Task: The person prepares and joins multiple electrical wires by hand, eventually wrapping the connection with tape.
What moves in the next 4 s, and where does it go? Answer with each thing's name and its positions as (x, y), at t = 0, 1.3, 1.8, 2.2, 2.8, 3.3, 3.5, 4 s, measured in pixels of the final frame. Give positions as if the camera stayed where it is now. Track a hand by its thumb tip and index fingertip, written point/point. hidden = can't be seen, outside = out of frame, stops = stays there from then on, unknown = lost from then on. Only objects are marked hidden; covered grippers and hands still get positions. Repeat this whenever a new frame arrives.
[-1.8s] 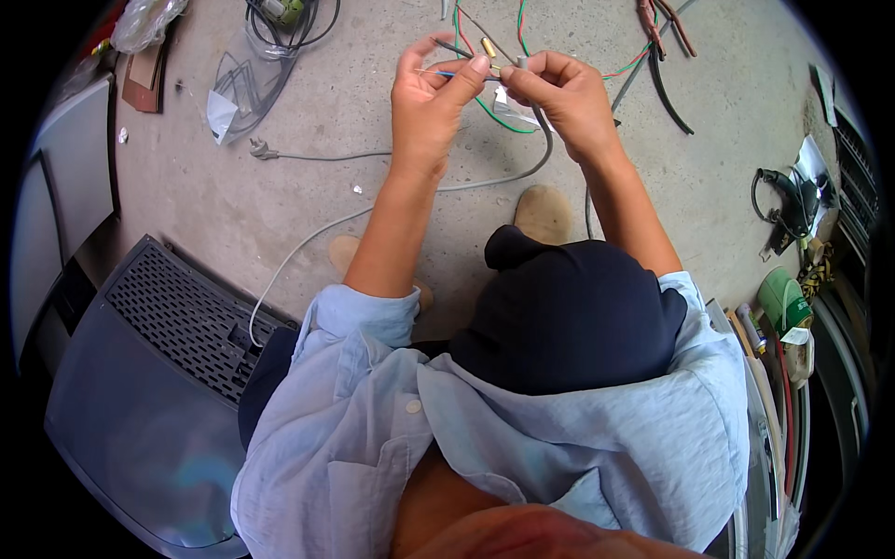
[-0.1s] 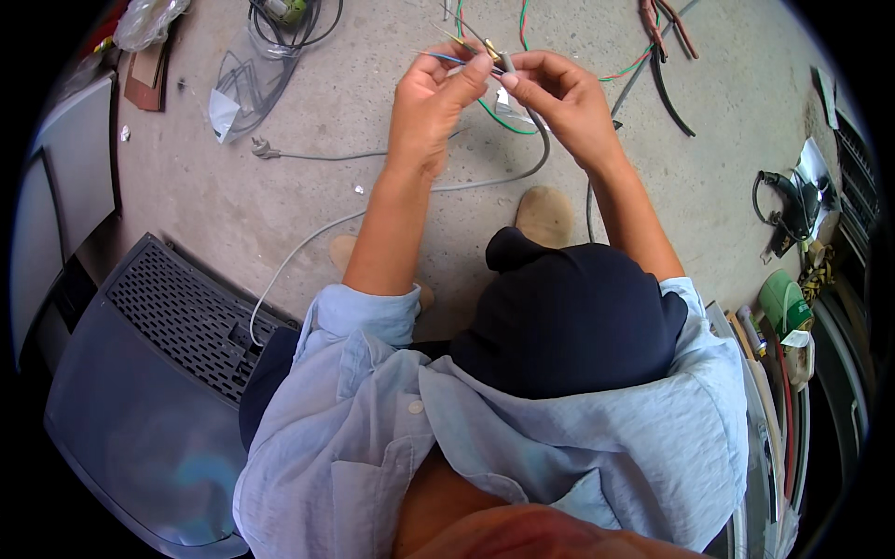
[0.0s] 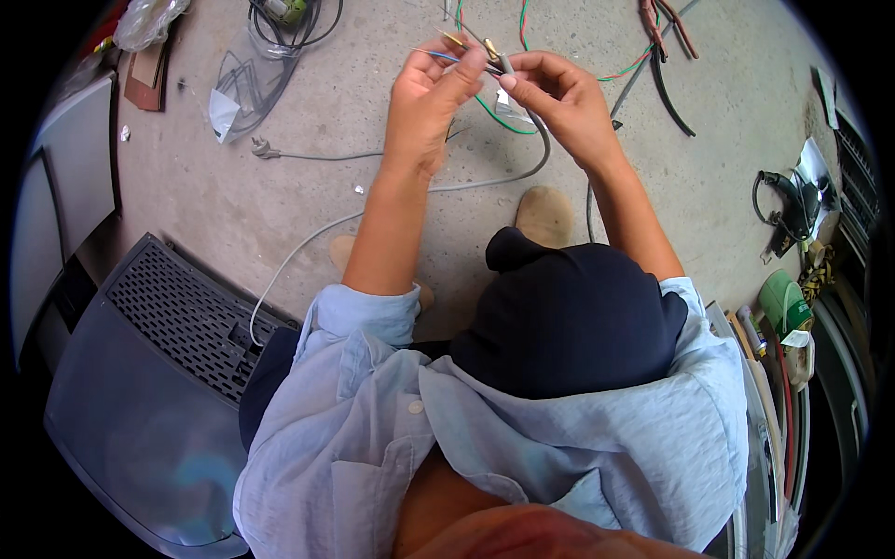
flat black knife blade: (617, 124) (617, 124) (617, 124) (617, 124) (617, 124) (591, 141) (590, 139) (589, 60)
left hand: (471, 51)/(467, 47) (484, 64)/(490, 71) (494, 74)/(499, 81) (493, 77)/(496, 81) (464, 67)/(474, 67) (477, 67)/(480, 64) (471, 65)/(473, 64) (478, 68)/(478, 69)
right hand: (507, 82)/(504, 69) (509, 48)/(504, 42) (520, 63)/(514, 47) (517, 71)/(520, 65) (618, 77)/(622, 74) (612, 139)/(607, 128) (616, 138)/(608, 129) (584, 86)/(580, 80)

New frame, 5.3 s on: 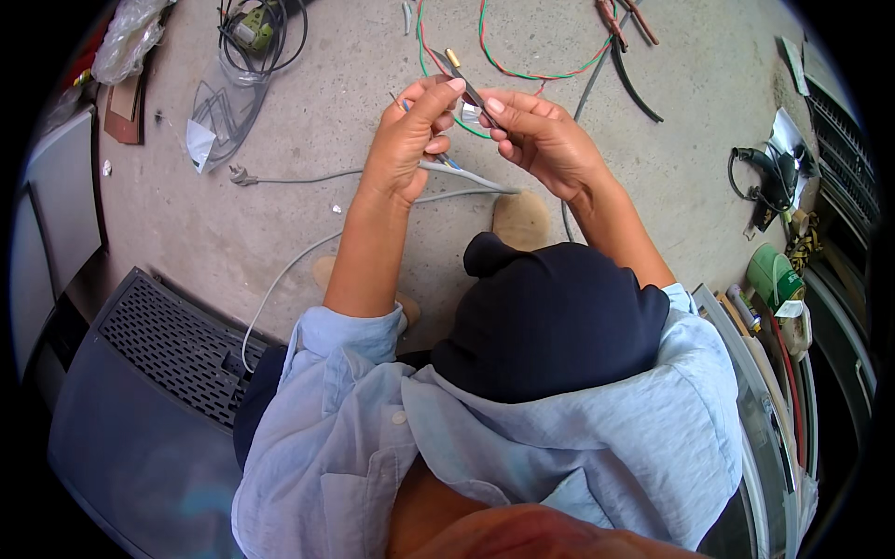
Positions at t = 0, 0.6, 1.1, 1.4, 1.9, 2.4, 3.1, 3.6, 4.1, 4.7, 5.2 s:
flat black knife blade: (468, 89) (468, 94) (466, 94) (467, 90) (468, 89) (471, 89) (471, 93) (540, 97) (579, 148) stops
left hand: (456, 82)/(457, 85) (449, 81)/(455, 72) (453, 81)/(456, 74) (460, 80)/(462, 75) (461, 86)/(469, 89) (464, 88)/(463, 100) (472, 95)/(473, 109) (397, 82)/(415, 83) (450, 98)/(457, 98) (451, 93)/(457, 91) (443, 95)/(442, 82)
right hand: (492, 101)/(475, 100) (483, 112)/(477, 79) (476, 112)/(467, 76) (483, 107)/(471, 82) (492, 102)/(486, 97) (497, 100)/(497, 101) (511, 105)/(508, 106) (569, 104)/(566, 106) (505, 93)/(496, 85) (471, 106)/(465, 106) (505, 77)/(497, 80)

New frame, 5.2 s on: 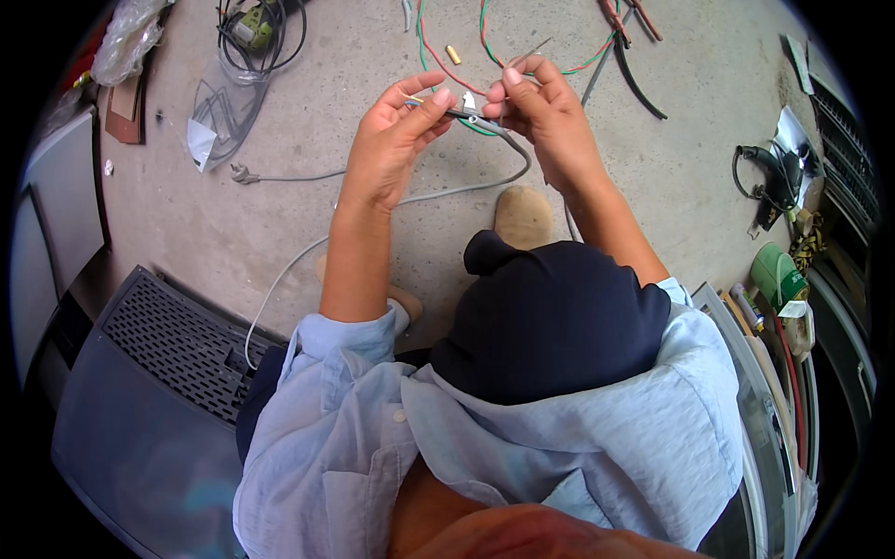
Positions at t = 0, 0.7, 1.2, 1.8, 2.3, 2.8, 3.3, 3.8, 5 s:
short black heat-shrink sleeve: hidden outside outside outside outside outside outside outside (431, 46)
left hand: (443, 93)/(443, 79) (451, 100)/(458, 98) (449, 97)/(447, 100) (443, 77)/(454, 77) (454, 49)/(465, 61) (468, 65)/(470, 64) (464, 67)/(473, 66) (424, 28)/(432, 31) (450, 57)/(441, 49)
right hand: (506, 74)/(498, 77) (478, 127)/(470, 135) (477, 133)/(477, 137) (487, 115)/(484, 123) (505, 91)/(494, 103) (501, 98)/(509, 104) (509, 94)/(500, 114) (517, 92)/(507, 127) (499, 98)/(490, 97)

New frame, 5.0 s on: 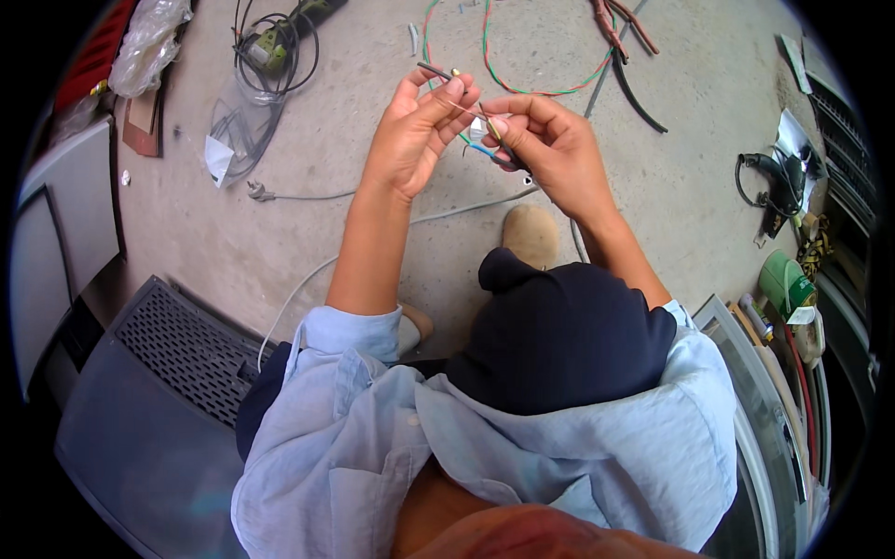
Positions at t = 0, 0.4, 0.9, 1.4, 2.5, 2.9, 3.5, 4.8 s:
short black heat-shrink sleeve: (435, 71) (485, 104) (467, 99) (439, 84) (450, 88) (450, 87) (459, 91) (471, 103)
left hand: (454, 82)/(446, 74) (479, 112)/(484, 101) (485, 107)/(488, 98) (445, 88)/(459, 89) (452, 91)/(465, 92) (460, 94)/(471, 93) (471, 98)/(477, 93) (488, 125)/(491, 116)
right hand: (499, 120)/(491, 119) (528, 102)/(521, 85) (513, 107)/(504, 111) (502, 113)/(500, 126) (505, 117)/(509, 133) (505, 119)/(510, 133) (506, 117)/(505, 129) (509, 136)/(507, 132)

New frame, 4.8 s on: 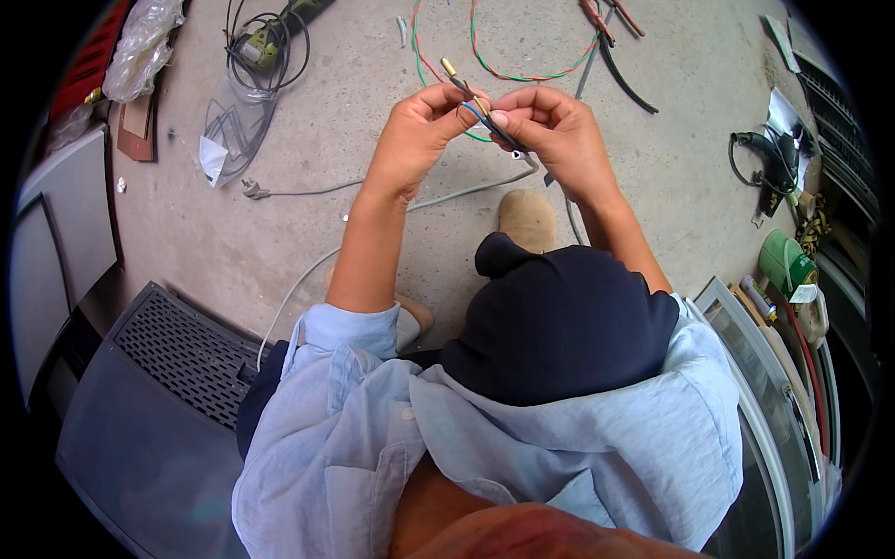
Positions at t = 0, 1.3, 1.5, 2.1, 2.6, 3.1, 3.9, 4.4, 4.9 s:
long gray cable with stripped wires: (473, 189) (469, 189) (468, 189) (464, 189) (456, 194) (448, 196) (458, 195) (444, 220) (450, 214)
short black heat-shrink sleeve: (460, 85) (484, 112) (479, 100) (470, 86) (460, 90) (455, 84) (495, 74) (514, 85) (515, 93)
left hand: (478, 104)/(481, 97) (470, 95)/(471, 91) (460, 87)/(460, 82) (452, 79)/(453, 81) (448, 85)/(457, 94) (447, 82)/(463, 74) (492, 102)/(506, 104) stops
right hand: (499, 114)/(498, 111) (505, 121)/(500, 114) (508, 116)/(502, 106) (502, 122)/(497, 104) (486, 131)/(484, 104) (480, 123)/(481, 102) (513, 72)/(496, 66) (516, 72)/(516, 78) (525, 69)/(510, 77)

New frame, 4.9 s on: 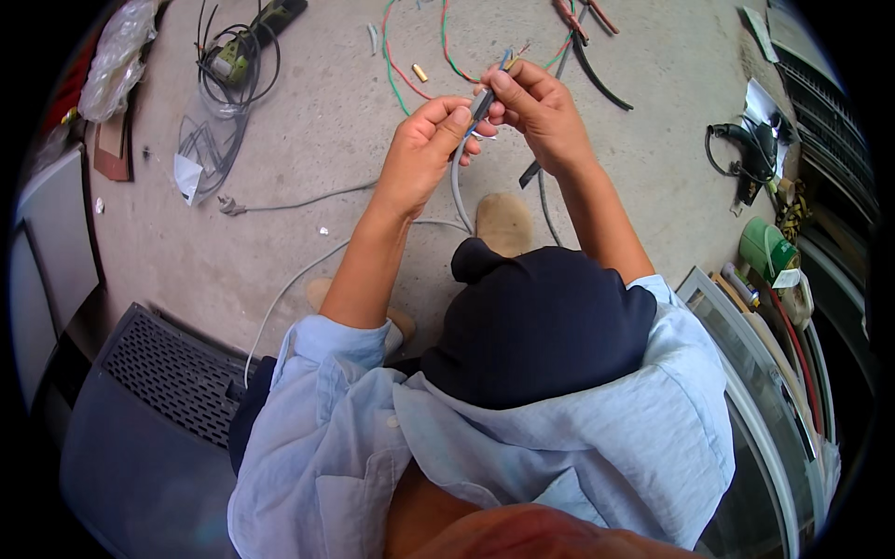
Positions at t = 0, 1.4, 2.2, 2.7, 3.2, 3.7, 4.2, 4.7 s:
short gray cord with plug: (302, 203) (302, 203) (234, 179) (84, 209) (38, 209) (70, 334) (39, 240) (74, 328)
short black heat-shrink sleeve: (488, 98) (435, 64) (435, 64) hidden hidden hidden hidden hidden
long black heat-shrink tube: (596, 81) (586, 60) (484, 51) (123, 34) hidden hidden hidden hidden
left hand: (465, 104)/(483, 108) (430, 84)/(432, 78) (241, 127)/(255, 123) (117, 80)/(132, 62) (92, 104)/(122, 80) (46, 179)/(91, 135) (55, 176)/(86, 137) (54, 181)/(103, 132)
right hand: (498, 74)/(483, 82) (589, 66)/(604, 65) (473, 6)/outside unknown

